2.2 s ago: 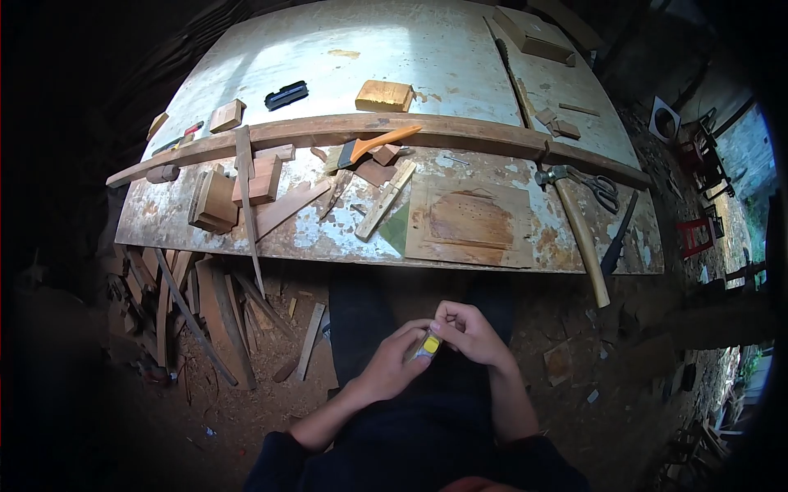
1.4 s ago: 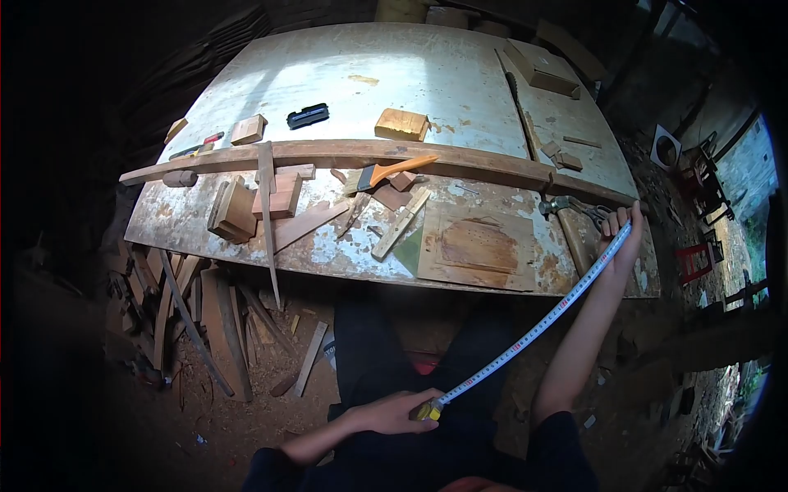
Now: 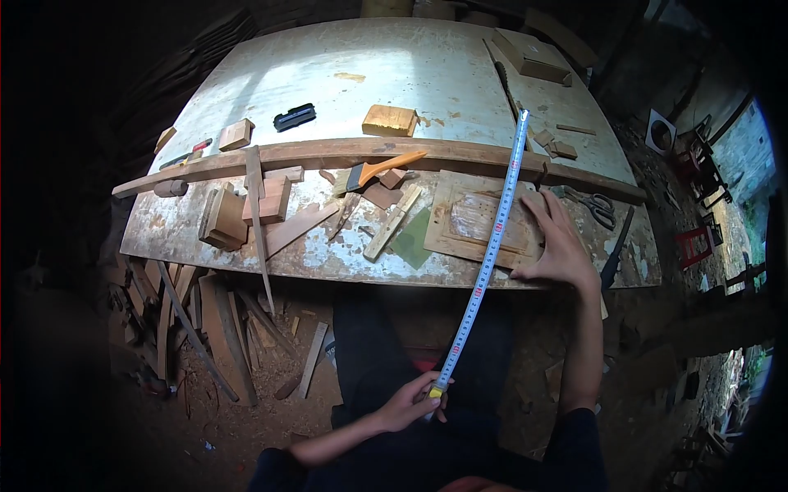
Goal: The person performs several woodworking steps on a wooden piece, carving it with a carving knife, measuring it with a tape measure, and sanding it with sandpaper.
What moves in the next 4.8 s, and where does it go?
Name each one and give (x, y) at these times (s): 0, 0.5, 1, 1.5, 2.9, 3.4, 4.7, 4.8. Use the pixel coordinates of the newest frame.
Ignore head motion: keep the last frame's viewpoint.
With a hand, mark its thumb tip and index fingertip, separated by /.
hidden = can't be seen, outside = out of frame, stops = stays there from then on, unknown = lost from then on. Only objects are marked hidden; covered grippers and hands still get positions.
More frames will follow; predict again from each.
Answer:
yellow tape measure: (435, 397) (431, 394) (421, 393) (433, 388) (447, 403) (453, 412) stops
carved rectangular wooden panel: (483, 221) (488, 182) (488, 199) stops
left hand: (438, 400)/(452, 381) (435, 394)/(447, 381) (426, 393)/(438, 378) (435, 383)/(448, 372) (447, 394)/(464, 384) (451, 404)/(470, 392) stops
right hand: (517, 274)/(524, 197) (517, 219)/(534, 165) (523, 238)/(541, 206) (489, 258)/(493, 232) (487, 258)/(486, 238) stops

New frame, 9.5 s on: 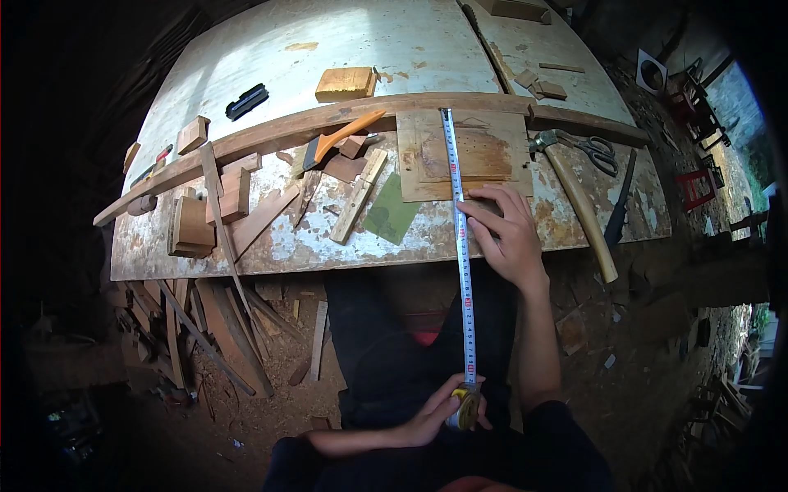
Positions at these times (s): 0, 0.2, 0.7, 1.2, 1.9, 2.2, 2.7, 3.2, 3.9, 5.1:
yellow tape measure: (464, 406) (457, 397) (334, 318) (301, 300) (273, 288) (248, 284) (230, 253) (224, 246) (234, 253) (232, 233)
carved rectangular wooden panel: (464, 156) (464, 156) (466, 155) (464, 154) (471, 159) (468, 157) (461, 161) (456, 166) stops
left hand: (453, 397)/(483, 378) (452, 394)/(473, 372) (347, 322)/(356, 297) (307, 301)/(320, 278) (283, 273)/(302, 269) (249, 264)/(274, 268) (233, 226)/(254, 240) (223, 222)/(252, 237) (238, 238)/(262, 239) (238, 211)/(263, 233)
right hand: (474, 222)/(464, 204) (484, 217)/(475, 195) (508, 196)/(524, 167) (499, 191)/(533, 157) (537, 188)/(551, 165) (540, 189)/(548, 172) (534, 191)/(540, 173) (533, 190)/(540, 170) (535, 191)/(544, 169) (531, 194)/(536, 173)

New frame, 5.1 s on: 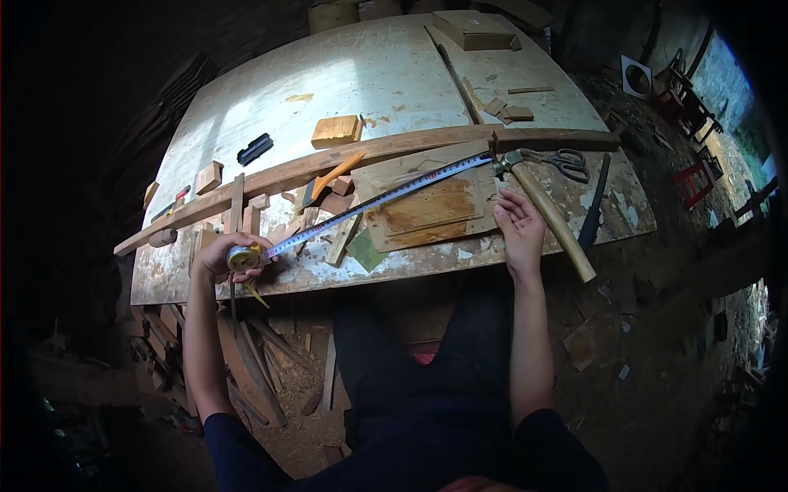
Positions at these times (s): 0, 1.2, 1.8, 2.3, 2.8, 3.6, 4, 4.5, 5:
yellow tape measure: (245, 257) (242, 239) (241, 237) (241, 238) (243, 239) (242, 239) (242, 241) (271, 282) (399, 348)
left hand: (250, 238)/(271, 258) (247, 218)/(268, 246) (247, 216)/(267, 245) (248, 217)/(267, 245) (249, 216)/(268, 245) (249, 217)/(268, 245) (248, 219)/(270, 247) (265, 260)/(302, 268) (392, 337)/(416, 325)

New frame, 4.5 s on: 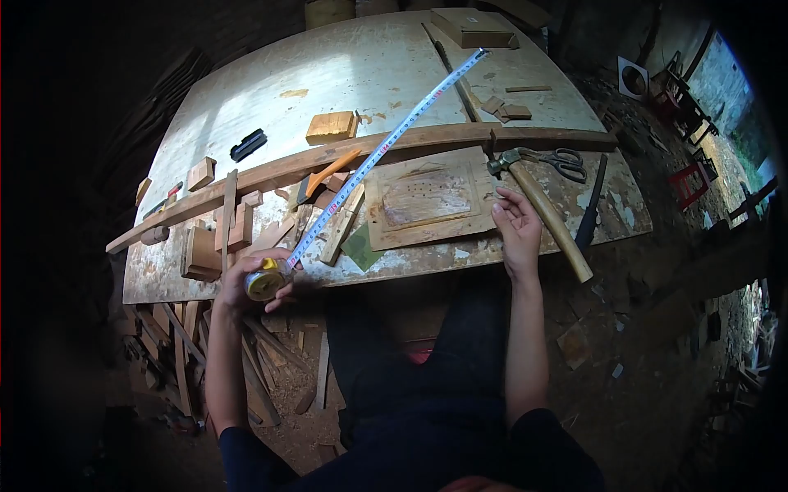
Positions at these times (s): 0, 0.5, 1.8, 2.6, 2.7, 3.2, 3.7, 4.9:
yellow tape measure: (265, 282) (396, 349) (407, 361) (415, 363) (415, 362) (412, 362) (419, 354) (423, 368)
carved rectangular wooden panel: (430, 198) (428, 201) (410, 234) (414, 245) (413, 246) (431, 204) (436, 198) (444, 190)
left hand: (259, 260)/(297, 267) (389, 338)/(413, 326) (404, 355)/(421, 337) (415, 357)/(429, 341) (415, 356)/(429, 341) (410, 354)/(428, 338) (413, 340)/(435, 331) (416, 353)/(440, 345)
right hand: (494, 208)/(496, 190) (492, 207)/(493, 193) (476, 217)/(482, 239) (465, 231)/(471, 231) (460, 233)/(468, 237) (483, 209)/(480, 218) (483, 207)/(477, 211) (492, 201)/(483, 205)

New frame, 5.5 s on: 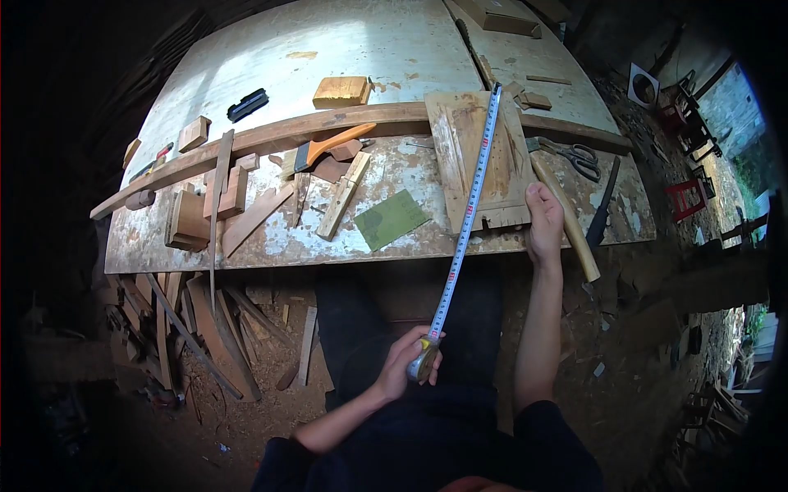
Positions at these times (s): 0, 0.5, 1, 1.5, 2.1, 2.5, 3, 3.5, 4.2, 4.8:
carved rectangular wooden panel: (480, 160) (465, 170) (464, 171) (469, 167) (470, 168) (477, 164) (468, 171) stops

